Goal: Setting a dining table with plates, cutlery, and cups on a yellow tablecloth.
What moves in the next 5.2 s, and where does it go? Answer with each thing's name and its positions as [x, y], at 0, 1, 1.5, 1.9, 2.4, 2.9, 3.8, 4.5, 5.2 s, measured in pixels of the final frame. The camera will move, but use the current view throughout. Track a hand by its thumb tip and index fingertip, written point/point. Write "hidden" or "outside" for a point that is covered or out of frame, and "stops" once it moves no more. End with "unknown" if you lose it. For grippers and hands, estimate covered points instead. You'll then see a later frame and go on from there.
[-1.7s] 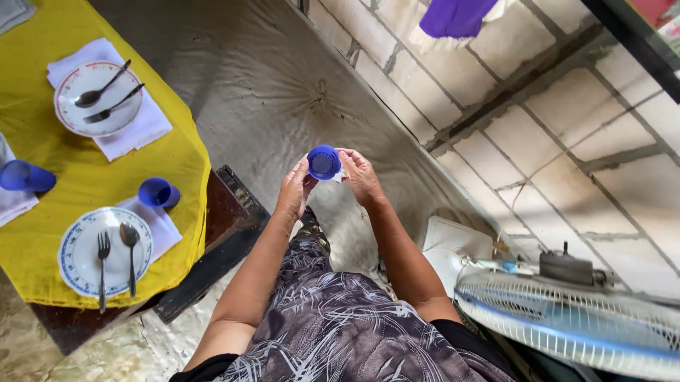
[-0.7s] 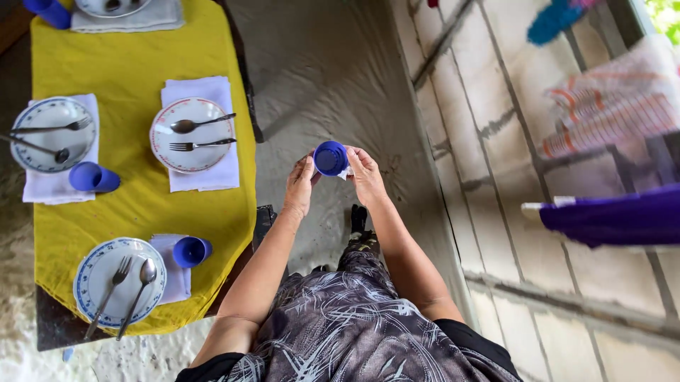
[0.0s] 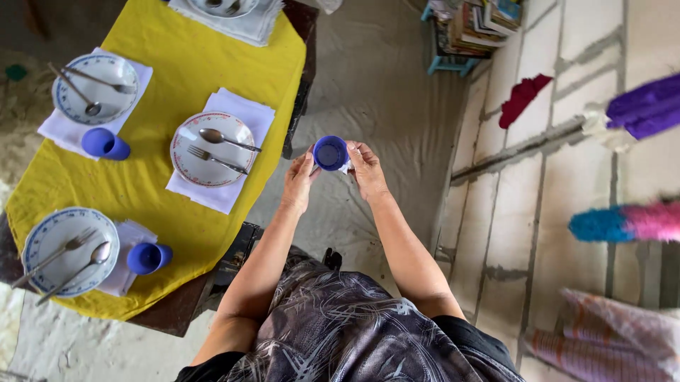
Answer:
blue plastic cup: [330, 153] [390, 60] [406, 68] [400, 80] [407, 71] [405, 69] [455, 65] stops
small crumpled white tissue: [346, 167] [394, 98] [402, 82] [392, 95] [398, 87] [393, 84] [411, 93] [468, 170] [525, 237]
left hand: [308, 154]/[315, 147] [366, 79]/[369, 81] [390, 103]/[381, 106] [388, 117]/[378, 120] [389, 110]/[382, 110] [386, 108]/[379, 106] [421, 137]/[408, 140] [493, 208]/[475, 206] [560, 267]/[535, 264]
right hand: [350, 144]/[343, 145] [401, 79]/[396, 81] [387, 74]/[386, 82] [376, 91]/[375, 99] [381, 83]/[380, 91] [378, 80]/[377, 88] [396, 89]/[394, 94] [473, 168]/[454, 176] [530, 230]/[516, 244]

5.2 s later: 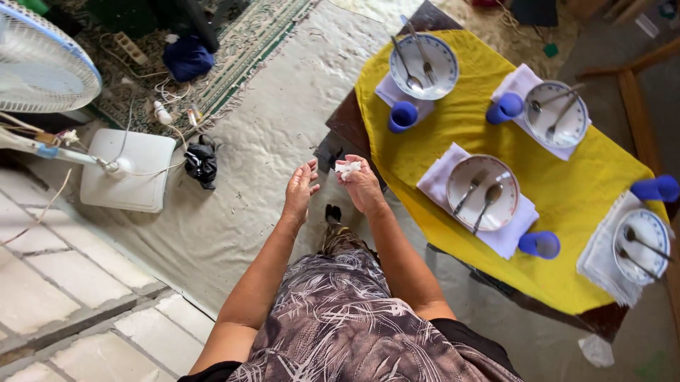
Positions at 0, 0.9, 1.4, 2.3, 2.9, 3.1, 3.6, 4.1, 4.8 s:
small crumpled white tissue: [346, 168] [348, 95] [336, 70] [310, 35] outside outside outside hidden hidden
left hand: [306, 165]/[316, 162] [307, 111]/[314, 107] [292, 73]/[299, 72] [257, 22]/[266, 25] outside outside outside outside outside
right hand: [348, 176]/[348, 156] [348, 99]/[346, 92] [334, 73]/[333, 64] [314, 23]/[311, 26] outside outside outside outside outside

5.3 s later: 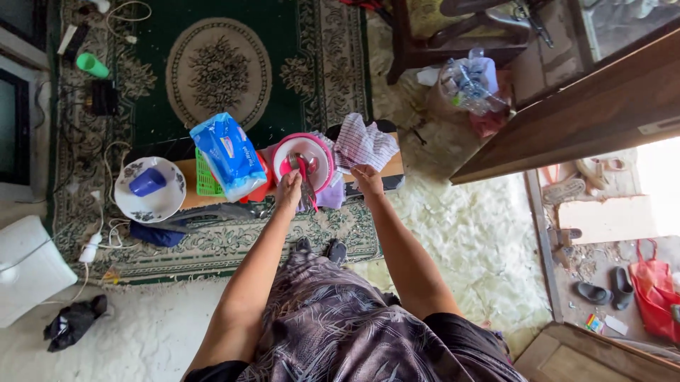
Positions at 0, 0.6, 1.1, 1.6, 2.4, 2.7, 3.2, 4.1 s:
bunch of metal cutlery with a pink scoop: [305, 178] [305, 178] [305, 178] [325, 174] [323, 169] stops
left hand: [298, 173]/[298, 169] [313, 180]/[304, 177] [313, 181]/[296, 180] [323, 187]/[297, 180] [328, 196]/[309, 181] [330, 193]/[313, 189] [329, 196]/[312, 186] [336, 198]/[320, 185]
right hand: [352, 168]/[353, 168] [348, 176]/[360, 172] [344, 175]/[354, 171] [349, 173]/[358, 174] [352, 171]/[362, 172] [352, 175]/[363, 173] [350, 169]/[353, 165] [333, 176]/[336, 182]

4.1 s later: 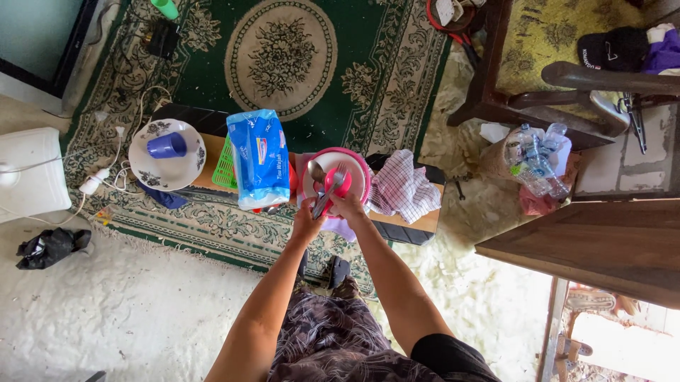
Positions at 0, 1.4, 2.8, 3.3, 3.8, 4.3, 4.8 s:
bunch of metal cutlery with a pink scoop: [328, 190] [327, 245] [235, 276] [219, 229] [210, 176] [199, 163] [200, 163]
green plastic cutlery holder: [225, 167] [225, 167] [225, 167] [225, 167] [225, 167] [225, 167] [244, 163]
left hand: [325, 216]/[313, 198] [325, 276]/[311, 254] [213, 293]/[211, 280] [192, 239]/[194, 231] [186, 178]/[188, 171] [209, 171]/[206, 161] [200, 169]/[206, 165]
right hand: [330, 193]/[330, 199] [323, 246]/[323, 234] [226, 277]/[233, 264] [211, 229]/[218, 218] [203, 175]/[209, 169] [190, 163]/[202, 150] [190, 162]/[199, 153]

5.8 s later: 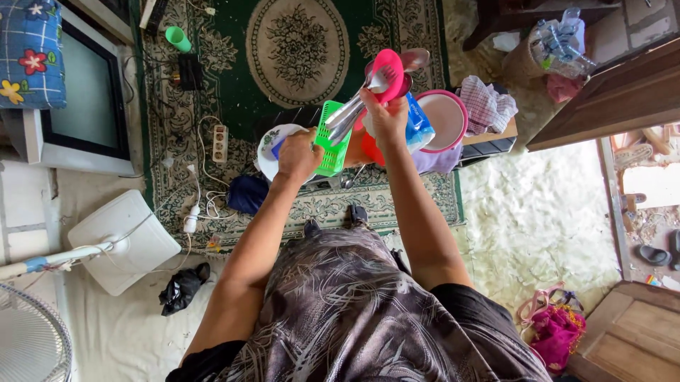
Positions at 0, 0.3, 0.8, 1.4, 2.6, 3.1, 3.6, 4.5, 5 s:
bunch of metal cutlery with a pink scoop: [371, 93] [356, 95] [337, 107] [331, 110] [336, 107] [333, 109] stops
right hand: [363, 94]/[370, 85] [349, 92]/[371, 64] [329, 107]/[336, 85] [333, 121]/[340, 88] [343, 119]/[349, 84] [345, 119]/[350, 90] [345, 118]/[350, 92] [350, 108]/[351, 85] [345, 120]/[350, 94]

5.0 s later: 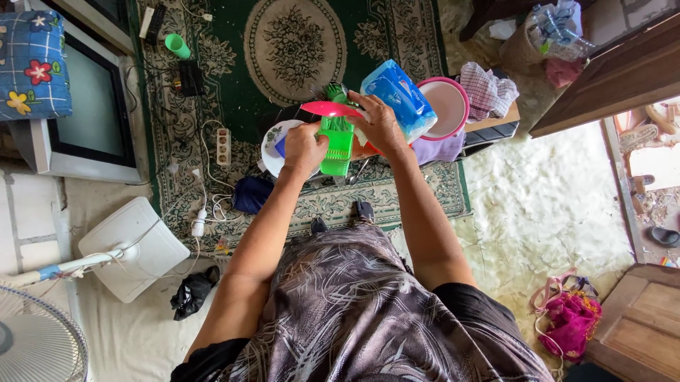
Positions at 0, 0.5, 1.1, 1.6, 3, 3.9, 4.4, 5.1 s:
bunch of metal cutlery with a pink scoop: [331, 111] [331, 112] [330, 111] [334, 109] [335, 110] [344, 130] [345, 151] [341, 153]
green plastic cutlery holder: [336, 144] [337, 146] [338, 151] [338, 149] [335, 142] [347, 152] [348, 171] [345, 170]
left hand: [324, 134]/[329, 125] [324, 135]/[329, 122] [326, 140]/[330, 130] [324, 140]/[331, 128] [322, 135]/[324, 126] [336, 153]/[336, 138] [338, 174]/[335, 158] [336, 176]/[333, 159]
right hand: [347, 119]/[350, 93] [353, 110]/[348, 86] [342, 115]/[344, 92] [348, 103]/[349, 93] [355, 111]/[362, 93] [361, 145]/[366, 149] [360, 162]/[357, 153] [355, 160]/[353, 153]

